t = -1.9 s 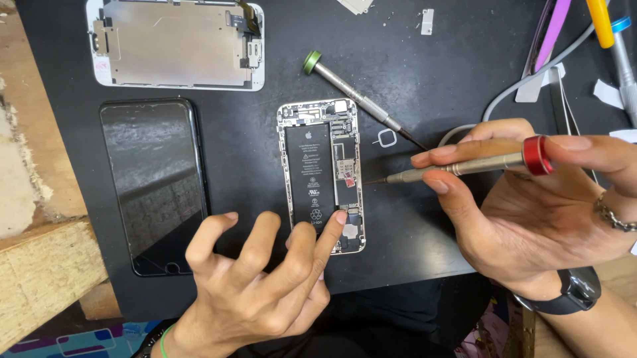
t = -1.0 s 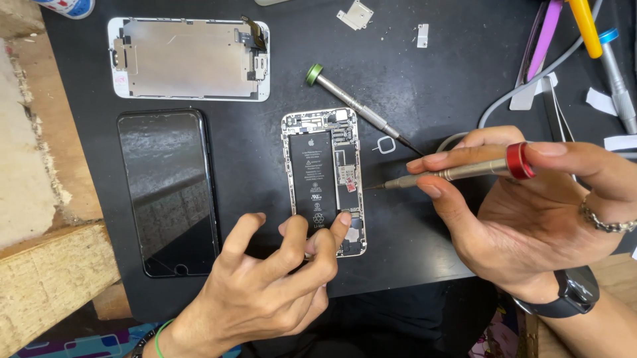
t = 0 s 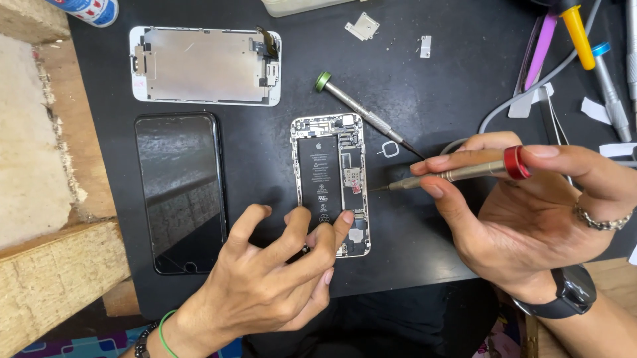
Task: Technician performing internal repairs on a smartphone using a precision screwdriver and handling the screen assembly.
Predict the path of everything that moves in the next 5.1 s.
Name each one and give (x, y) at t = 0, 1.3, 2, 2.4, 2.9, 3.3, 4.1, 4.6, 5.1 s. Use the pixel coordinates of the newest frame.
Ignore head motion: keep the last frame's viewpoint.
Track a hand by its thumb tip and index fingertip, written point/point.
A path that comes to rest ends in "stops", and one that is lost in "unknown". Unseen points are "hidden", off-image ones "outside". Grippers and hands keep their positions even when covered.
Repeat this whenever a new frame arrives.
red-capped precision screwdriver: (456, 174) (458, 175) (458, 176) (457, 176) (458, 176) (458, 177) (457, 177) (459, 187) (459, 200)
right hand: (423, 172)/(531, 151) (421, 176)/(529, 150) (420, 175)/(535, 152) (421, 180)/(531, 142) (422, 177)/(536, 160) (421, 183)/(539, 159) (419, 186)/(533, 159) (423, 189)/(509, 169) (423, 205)/(429, 188)

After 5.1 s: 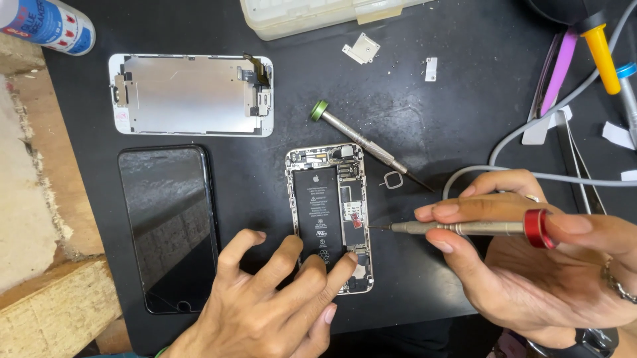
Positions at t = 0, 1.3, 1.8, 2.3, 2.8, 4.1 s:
red-capped precision screwdriver: (468, 228) (542, 232) (460, 278) (459, 251) (461, 238) (478, 205)
white phone screen assembly: (191, 95) (191, 95) (191, 95) (191, 95) (188, 85) (215, 80)
left hand: (326, 303)/(351, 256) outside/(274, 292) (314, 125)/(302, 77) (277, 91)/(286, 80) (272, 89)/(240, 138) (213, 136)/(173, 41)
right hand: (429, 231)/(435, 214) (497, 202)/outside (422, 256)/(514, 332) (453, 246)/(506, 278) (452, 232)/(514, 257) (473, 207)/(562, 210)

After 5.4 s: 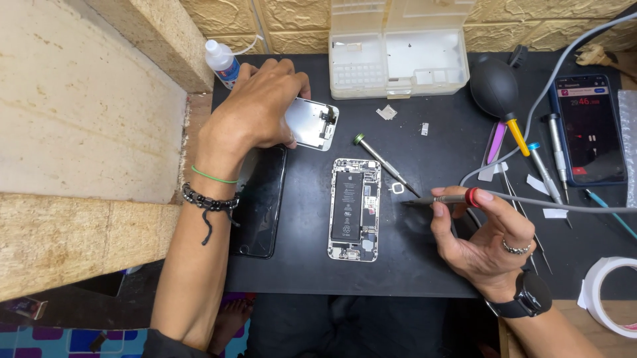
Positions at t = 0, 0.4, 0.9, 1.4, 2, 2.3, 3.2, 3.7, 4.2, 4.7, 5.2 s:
white phone screen assembly: (295, 120) (296, 120) (290, 120) (298, 111) (306, 149) (324, 186) (338, 210) (321, 206) (343, 205) (356, 204) (356, 200)
left hand: (288, 152)/(302, 104) (281, 125)/(302, 107) (281, 103)/(298, 108) (293, 95)/(309, 94) (290, 136)/(293, 127) (300, 161)/(330, 150) (366, 228)/(302, 169) (349, 208)/(292, 164) (370, 207)/(317, 165) (383, 206)/(333, 165) (384, 204)/(336, 161)

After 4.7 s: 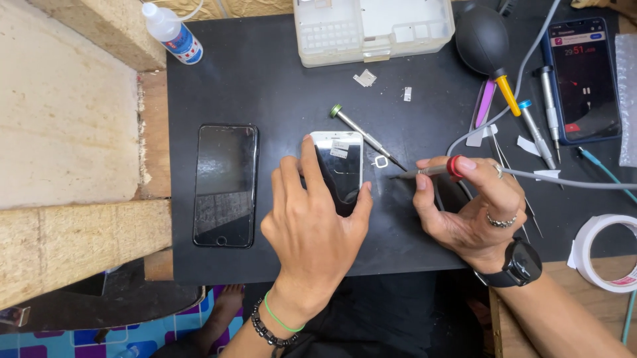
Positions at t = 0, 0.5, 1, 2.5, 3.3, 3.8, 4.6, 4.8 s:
red-capped precision screwdriver: (431, 171) (434, 168) (419, 136) (390, 147) (398, 144) stops
white phone screen assembly: (336, 182) (337, 177) (337, 180) (338, 175) (344, 172) (332, 184) (330, 185) (332, 181)
grey cable: (450, 150) (450, 150) (450, 150) (450, 150) (450, 150) (450, 150) (479, 170) (483, 164)
left hand: (365, 182)/(306, 141) (367, 179)/(309, 137) (366, 181)/(306, 136) (367, 190)/(295, 121) (352, 208)/(300, 112) (311, 211)/(343, 112) (301, 203)/(354, 118) (291, 183)/(363, 121)
right hand: (425, 171)/(465, 169) (428, 169)/(468, 164) (424, 136)/(427, 92) (398, 168)/(402, 155) (407, 151)/(410, 143) (409, 154)/(411, 143) (399, 163)/(407, 158) (399, 159)/(411, 151)

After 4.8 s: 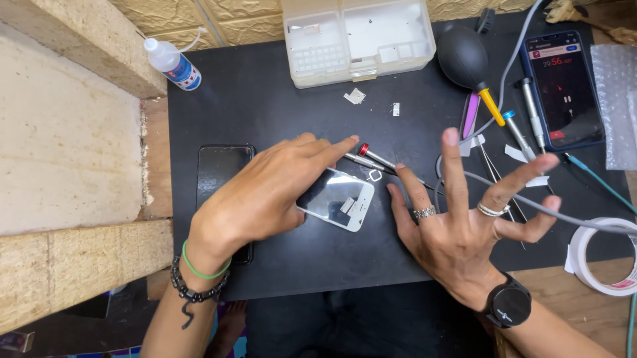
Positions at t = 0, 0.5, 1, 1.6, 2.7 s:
white phone screen assembly: (329, 197) (326, 194) (317, 190) (321, 193) (337, 200)
grey cable: (473, 176) (451, 173) stops
left hand: (291, 200)/(356, 139) (293, 204)/(354, 140) (290, 211)/(350, 139) (303, 222)/(346, 143) (367, 205)/(296, 150)
right hand: (393, 174)/(404, 166) (392, 195)/(391, 179) (385, 195)/(388, 188) (387, 192)/(399, 180) (399, 198)/(408, 188)

